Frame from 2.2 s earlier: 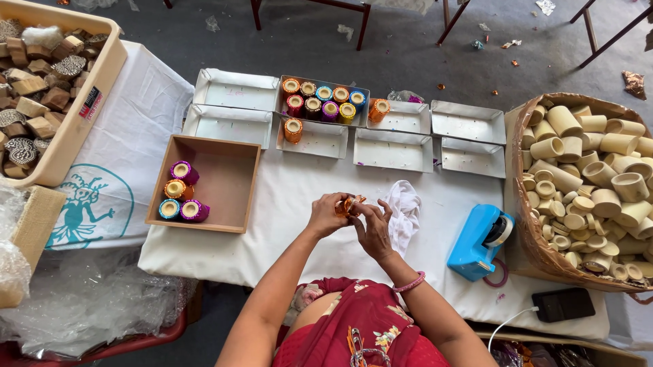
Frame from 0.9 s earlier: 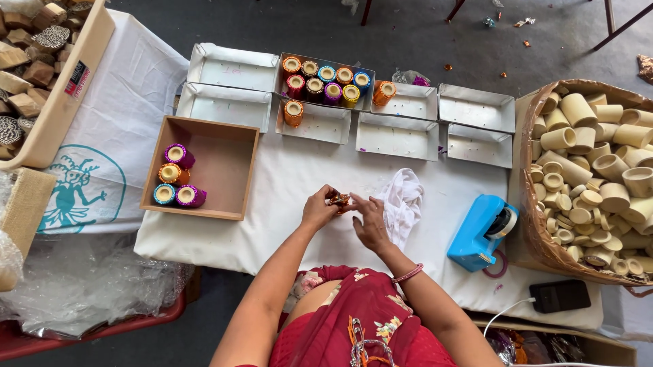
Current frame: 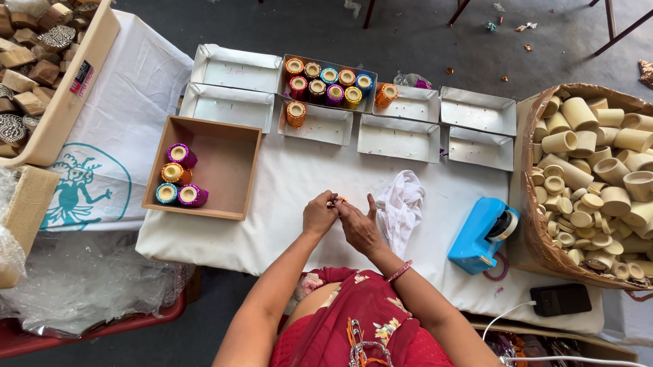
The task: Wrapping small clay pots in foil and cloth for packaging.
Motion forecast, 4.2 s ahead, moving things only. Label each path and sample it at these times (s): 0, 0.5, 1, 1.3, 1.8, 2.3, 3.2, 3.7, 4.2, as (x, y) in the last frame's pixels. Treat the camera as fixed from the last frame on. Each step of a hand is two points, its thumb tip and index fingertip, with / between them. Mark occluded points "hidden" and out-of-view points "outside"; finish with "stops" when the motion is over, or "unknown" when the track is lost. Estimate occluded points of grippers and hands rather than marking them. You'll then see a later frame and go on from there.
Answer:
left hand: (338, 204)/(334, 201) (336, 213)/(336, 200) (335, 214)/(334, 202) (335, 217)/(335, 204) (339, 216)/(337, 208) stops
right hand: (343, 216)/(339, 204) (347, 214)/(342, 191) (342, 201)/(347, 182) (342, 201)/(357, 182) (357, 203)/(359, 182) (351, 209)/(354, 180) (426, 206)/(430, 207) (516, 184)/(519, 160) (541, 183)/(553, 173)

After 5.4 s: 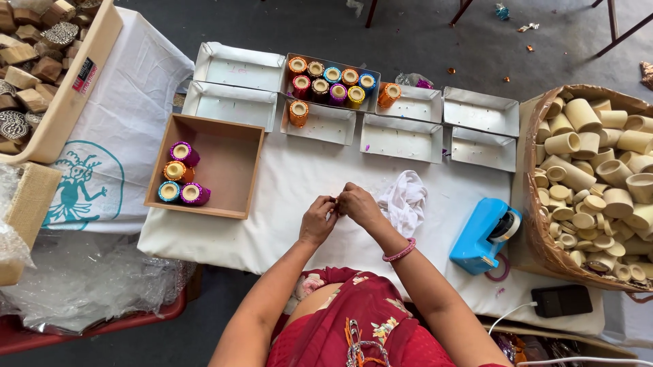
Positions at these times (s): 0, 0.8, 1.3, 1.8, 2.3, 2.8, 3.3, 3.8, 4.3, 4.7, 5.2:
orange foil-wrapped pot: (337, 208) (343, 201) (400, 118) (406, 92) stops
small round cream lid: hidden (344, 199) (405, 114) (408, 88) (409, 87) (414, 90) stops
plain cream cylindrical pot: hidden hidden hidden hidden hidden hidden (538, 150) (363, 181) (359, 181) (360, 185) (366, 189)
white wiping cloth: (404, 204) (404, 204) (404, 204) (404, 204) (404, 204) (404, 204) (404, 204) (404, 204) (404, 204) (377, 193) (378, 208)
left hand: (336, 211)/(335, 205) (326, 189)/(323, 185) (331, 211)/(322, 194) (331, 217)/(321, 201) (333, 216)/(323, 199) (330, 212)/(321, 193) (336, 208)/(329, 193) (363, 164)/(366, 169) (361, 173)/(361, 167) (356, 171)/(357, 180) (370, 180)/(360, 174)
right hand: (340, 207)/(339, 203) (338, 214)/(344, 187) (395, 135)/(405, 120) (401, 112)/(410, 97) (405, 113)/(413, 99) (497, 107)/(524, 93) (539, 152)/(544, 156) (405, 169)/(405, 153) (428, 169)/(434, 162) (381, 191)/(381, 178) (370, 187)/(368, 178)

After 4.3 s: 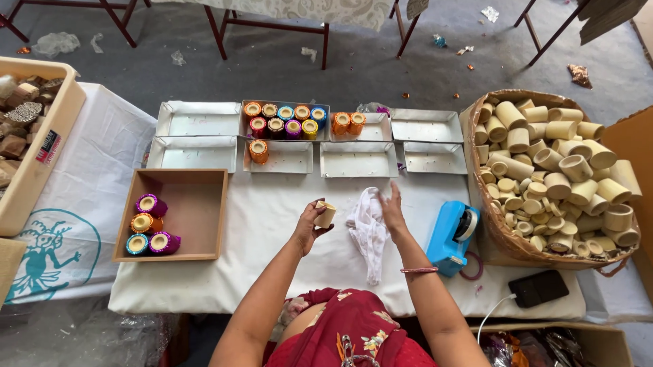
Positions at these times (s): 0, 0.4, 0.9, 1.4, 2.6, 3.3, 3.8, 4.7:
plain cream cylindrical pot: (324, 214) (327, 217) (331, 221) (321, 222) (327, 212) (336, 208) hidden hidden
white wiping cloth: (368, 224) (343, 223) (346, 237) (334, 232) (347, 210) (339, 225) (330, 207) (330, 225)
left hand: (323, 206)/(325, 200) (320, 204)/(324, 213) (332, 212)/(323, 207) (314, 207)/(317, 211) (317, 206)/(322, 203) (337, 213)/(330, 213) (315, 198)/(320, 209) (321, 210)/(313, 201)
right hand: (388, 192)/(395, 183) (348, 219)/(346, 207) (337, 218)/(334, 210) (328, 220)/(328, 214) (359, 198)/(358, 187) (341, 197)/(331, 203) (339, 224)/(322, 216) (331, 202)/(330, 200)

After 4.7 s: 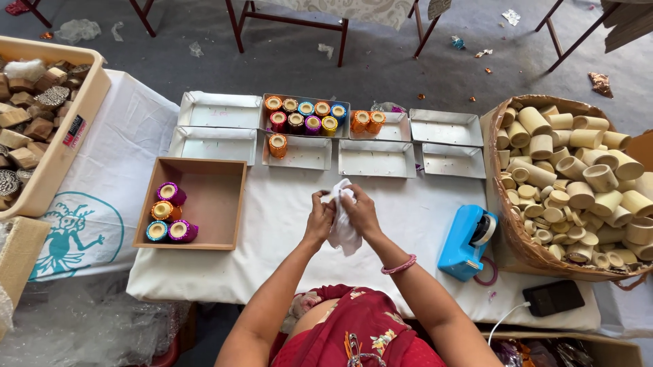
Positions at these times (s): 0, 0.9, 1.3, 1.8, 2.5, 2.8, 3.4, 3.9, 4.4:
white wiping cloth: (344, 217) (344, 218) (346, 229) (341, 209) (348, 201) (343, 224) (346, 213) (341, 206) (347, 212)
left hand: (335, 202)/(327, 193) (344, 204)/(338, 194) (342, 223)/(334, 200) (339, 223)/(332, 201) (335, 198)/(329, 202) (344, 200)/(331, 194) (324, 196)/(333, 201) (316, 196)/(325, 217) (325, 197)/(335, 214)
right hand: (345, 195)/(344, 192) (350, 197)/(349, 190) (353, 198)/(347, 204) (345, 217)/(339, 202) (354, 206)/(349, 191) (346, 204)/(347, 195) (346, 201)/(345, 200) (344, 209)/(338, 202) (350, 210)/(351, 207)

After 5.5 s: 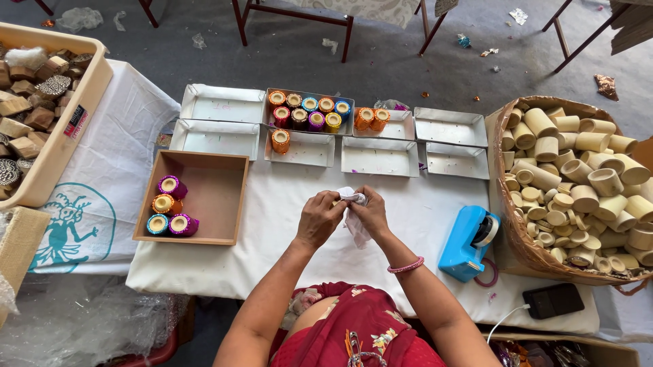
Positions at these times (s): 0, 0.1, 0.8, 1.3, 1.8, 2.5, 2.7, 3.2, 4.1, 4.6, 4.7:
plain cream cylindrical pot: (336, 205) hidden hidden hidden hidden (329, 217) (320, 208) (324, 207) (324, 213) (336, 216) (339, 210)
white wiping cloth: (354, 217) (355, 217) (358, 225) (359, 228) (353, 222) (352, 225) (361, 214) (336, 206) (341, 219) (340, 214) (347, 224)
left hand: (343, 208)/(344, 201) (342, 208)/(344, 201) (342, 213)/(339, 213) (342, 218)/(340, 218) (332, 198)/(330, 197) (332, 197)/(335, 201) (317, 194)/(319, 194) (317, 189)/(328, 199) (321, 194)/(330, 212) (327, 200)/(335, 214) (331, 194)/(332, 206)
right hand: (348, 201)/(354, 199) (348, 201)/(354, 199) (350, 210)/(352, 205) (347, 215)/(351, 210) (339, 210)/(347, 199) (344, 203)/(342, 199) (360, 187)/(362, 197) (329, 222)/(335, 202) (350, 226)/(334, 220) (349, 218)/(332, 203) (348, 212)/(341, 196)

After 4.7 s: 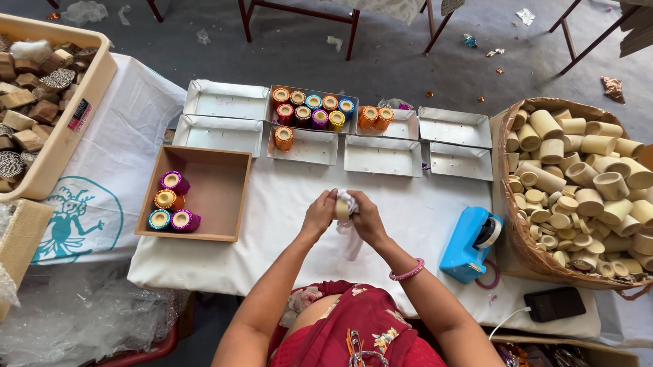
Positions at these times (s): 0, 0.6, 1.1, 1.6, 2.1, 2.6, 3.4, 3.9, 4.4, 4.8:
plain cream cylindrical pot: (341, 208) (345, 195) (334, 200) (336, 196) (335, 202) (340, 200) (343, 208) (345, 214) (343, 211) (341, 209)
white wiping cloth: (349, 222) (346, 221) (345, 199) (348, 195) (358, 217) (351, 222) (339, 200) (354, 213) (342, 201) (356, 205)
left hand: (333, 192)/(334, 204) (354, 203)/(335, 185) (327, 182)/(334, 203) (332, 187)/(329, 191) (336, 195)/(334, 186) (345, 209)/(341, 204) (346, 219)/(315, 183) (352, 226)/(343, 192) (346, 216)/(335, 184) (352, 209)/(336, 196)
right hand: (350, 210)/(344, 194) (362, 197)/(346, 195) (343, 215)/(346, 201) (339, 215)/(342, 192) (347, 201)/(349, 196) (353, 190)/(348, 189) (343, 213)/(343, 205) (352, 202)/(343, 200) (340, 211)/(342, 190) (359, 215)/(359, 199)

